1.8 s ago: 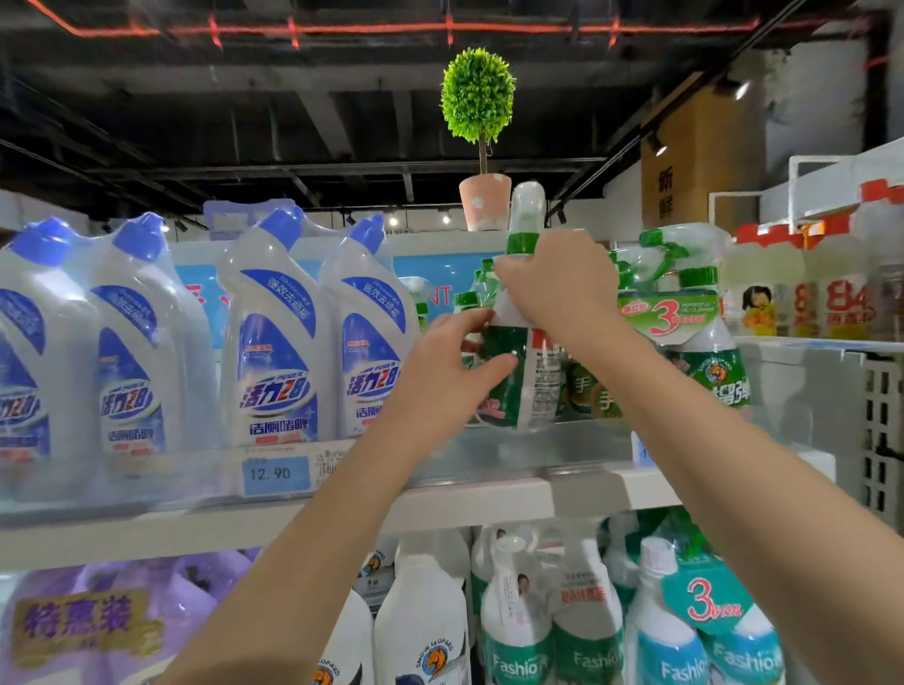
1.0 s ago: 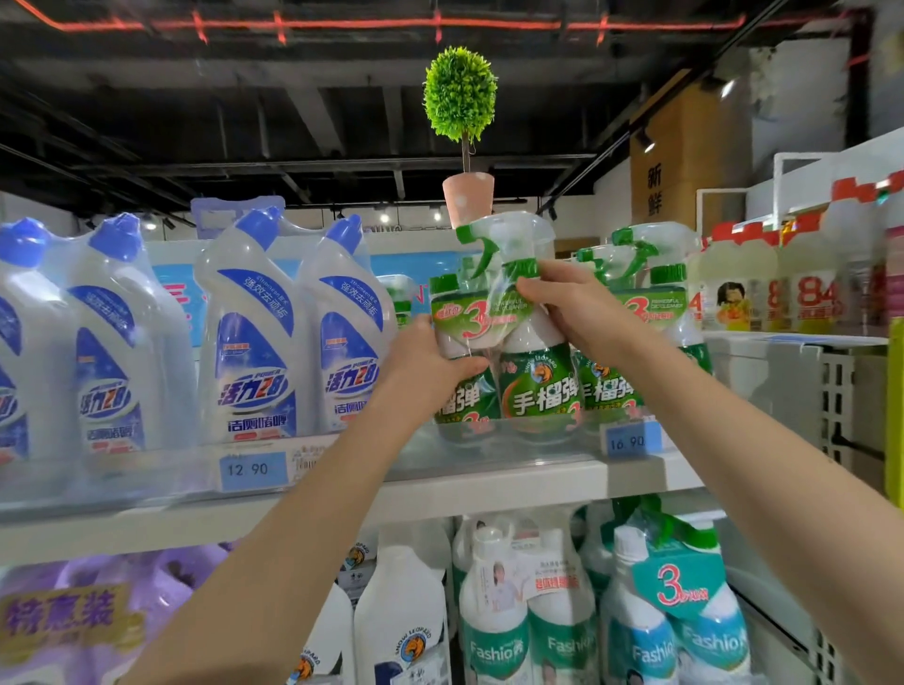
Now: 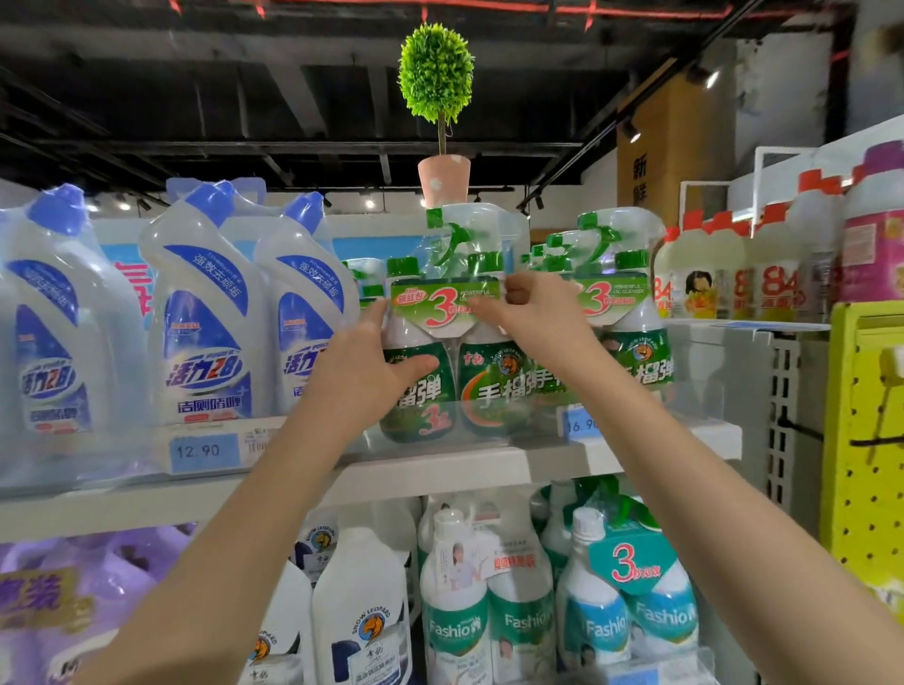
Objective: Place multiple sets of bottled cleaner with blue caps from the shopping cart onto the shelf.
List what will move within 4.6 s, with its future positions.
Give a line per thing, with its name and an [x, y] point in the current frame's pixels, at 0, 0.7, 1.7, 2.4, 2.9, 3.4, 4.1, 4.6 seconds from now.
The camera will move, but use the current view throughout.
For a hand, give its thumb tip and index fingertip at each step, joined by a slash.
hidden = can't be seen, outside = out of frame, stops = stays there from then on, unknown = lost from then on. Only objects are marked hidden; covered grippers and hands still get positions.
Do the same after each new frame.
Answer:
green and white spray cleaner multipack: [616, 319] [600, 327] [618, 327] [624, 340] hidden hidden hidden hidden
left hand: [437, 351]/[405, 296] [440, 357]/[399, 307] [437, 368]/[406, 335] outside/[460, 684] outside outside outside outside
right hand: [469, 292]/[497, 284] [620, 254]/[628, 253] [633, 315]/[637, 304] [587, 673]/[573, 660] outside outside outside outside

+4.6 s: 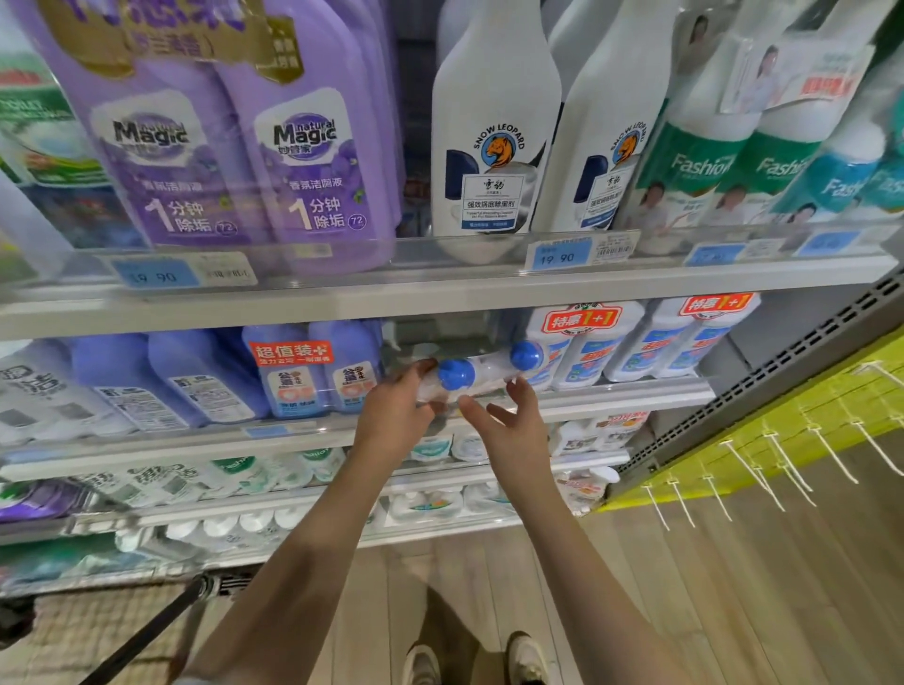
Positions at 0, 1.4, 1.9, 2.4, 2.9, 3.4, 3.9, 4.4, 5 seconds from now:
white cleaner twin pack with blue caps: [477, 377] [515, 451] [484, 396] [479, 369] [463, 370] [457, 356] [457, 355] [457, 354] [464, 355]
left hand: [436, 396]/[428, 353] [482, 435]/[465, 389] [457, 395]/[419, 336] [452, 390]/[415, 343] [442, 394]/[406, 354] [438, 351]/[402, 329] [435, 333]/[413, 325] [421, 348]/[409, 333] [260, 416]/[261, 410]
right hand: [461, 396]/[499, 365] [534, 395]/[564, 422] [520, 406]/[526, 363] [515, 384]/[517, 338] [496, 378]/[496, 341] [488, 344]/[498, 330] [479, 336]/[496, 320] [478, 369]/[506, 322] [349, 406]/[352, 378]

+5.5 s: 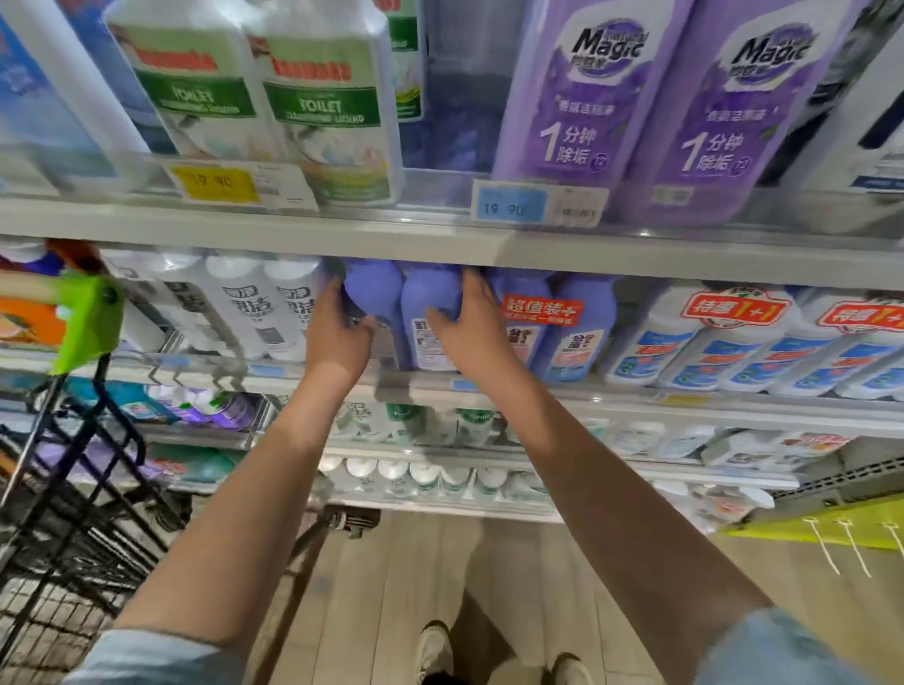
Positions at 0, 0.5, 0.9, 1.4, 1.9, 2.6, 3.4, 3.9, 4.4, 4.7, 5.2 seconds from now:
blue-purple toilet cleaner twin pack: [404, 314] [396, 310] [409, 334] [397, 430] [408, 449] [400, 336] [404, 320] [405, 319] [406, 316] [411, 353] [411, 353]
left hand: [374, 320]/[366, 291] [379, 353]/[370, 309] [385, 379]/[355, 340] [418, 438]/[389, 422] [373, 444]/[372, 390] [366, 360]/[325, 313] [385, 340]/[359, 305] [378, 319]/[358, 306] [366, 358]/[353, 336] [377, 467]/[379, 448] [399, 424]/[393, 395]
right hand: [435, 310]/[463, 262] [417, 334]/[436, 295] [433, 335]/[454, 300] [421, 367]/[432, 394] [413, 387]/[417, 377] [442, 357]/[447, 307] [436, 309]/[446, 299] [432, 294]/[440, 289] [440, 347]/[449, 329] [451, 449]/[452, 436] [447, 421]/[449, 405]

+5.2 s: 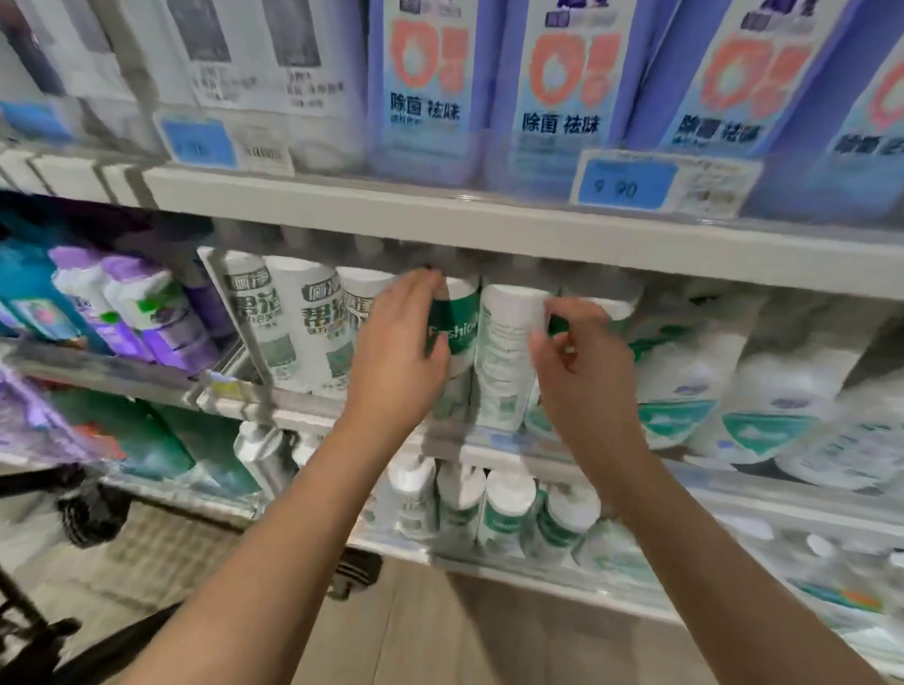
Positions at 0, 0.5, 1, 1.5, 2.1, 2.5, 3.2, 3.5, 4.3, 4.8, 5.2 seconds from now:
white and green Fashion toilet cleaner bottle: [508, 353] [505, 355] [502, 363] [506, 367] [506, 371] [506, 370] [510, 376] [506, 377] [509, 368] stops
left hand: [437, 334]/[433, 274] [435, 315]/[429, 265] [428, 311]/[427, 262] [436, 293]/[433, 262] [437, 292]/[434, 265] [437, 293]/[434, 260] [436, 296]/[433, 257] [436, 296]/[433, 260] [437, 296]/[434, 259] [438, 296]/[435, 258] [446, 297]/[436, 264]
right hand: [534, 327]/[537, 303] [521, 307]/[544, 287] [503, 290]/[542, 290] [489, 304]/[532, 298] [488, 288]/[530, 307] [489, 293]/[525, 313] [493, 288]/[532, 311] [477, 294]/[535, 307] [475, 296]/[544, 264] [476, 299]/[534, 290] [494, 300]/[543, 290]

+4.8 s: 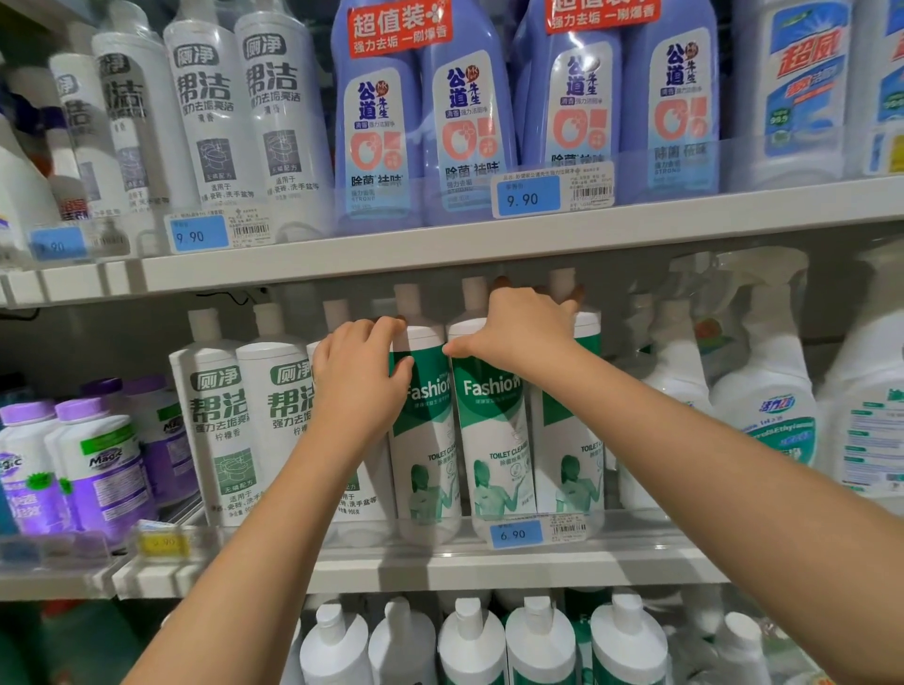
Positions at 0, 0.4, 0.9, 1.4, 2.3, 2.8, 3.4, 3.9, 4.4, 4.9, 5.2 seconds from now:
white and green Fashion toilet cleaner bottle: [492, 421] [493, 422] [491, 423] [489, 422] [495, 446] [497, 424] stops
white spray degreaser twin pack: [869, 417] [869, 417] [869, 417] [869, 417] [869, 417] [869, 417] outside outside outside outside outside
left hand: [405, 347]/[399, 317] [412, 345]/[400, 321] [437, 344]/[395, 313] [422, 344]/[398, 318] [510, 366]/[497, 307] [744, 444]/[723, 394] outside/[877, 374] outside/[863, 358] outside outside outside
right hand: [441, 339]/[493, 324] [458, 341]/[502, 328] [445, 343]/[503, 325] [558, 322]/[600, 292] [576, 343]/[608, 317] [902, 391]/outside outside outside outside outside outside

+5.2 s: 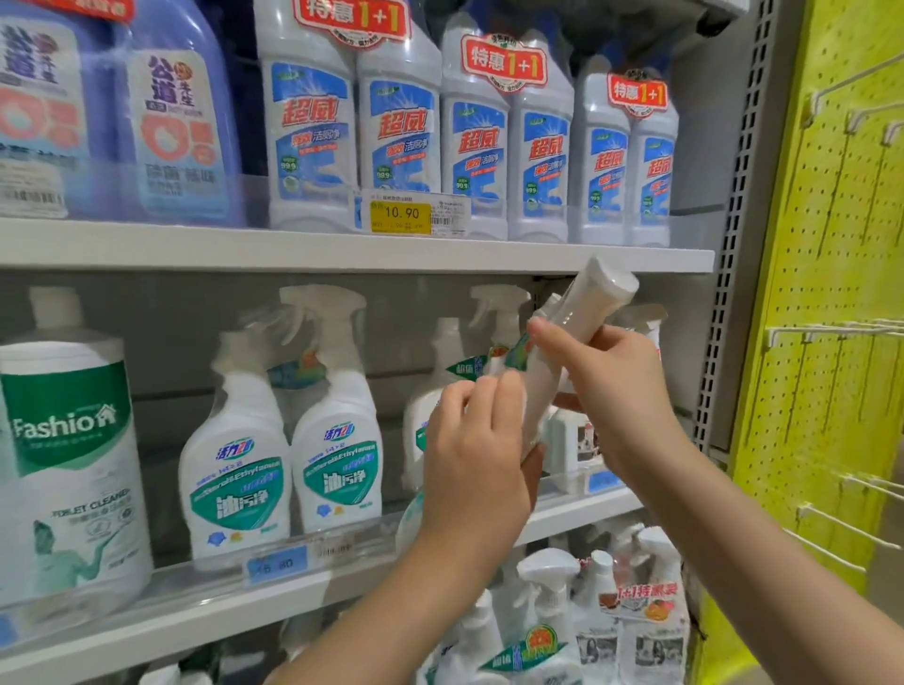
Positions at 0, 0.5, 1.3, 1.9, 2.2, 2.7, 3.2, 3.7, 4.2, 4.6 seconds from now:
white spray degreaser twin pack: [537, 388] [560, 437] [526, 375] [499, 390] [492, 412] [481, 413] [473, 415] [480, 411] stops
white spray degreaser twin pack: [282, 441] [282, 441] [282, 441] [282, 441] [282, 441] [282, 441] [282, 441] [294, 431] [295, 431] [304, 435]
left hand: [538, 441]/[514, 379] [559, 410]/[531, 377] [505, 395]/[481, 355] [486, 403]/[448, 384] [479, 413]/[448, 398] [465, 408]/[428, 391] [353, 438]/[347, 411] [249, 460]/[209, 449] [257, 448]/[221, 442] [265, 456]/[233, 442]
right hand: [526, 317]/[531, 333] [540, 298]/[542, 324] [566, 301]/[557, 289] [539, 324]/[528, 299] [526, 335]/[515, 320] [496, 371]/[508, 356] [487, 399]/[519, 379] [336, 412]/[368, 394] [318, 414]/[372, 396] [328, 416]/[382, 399]

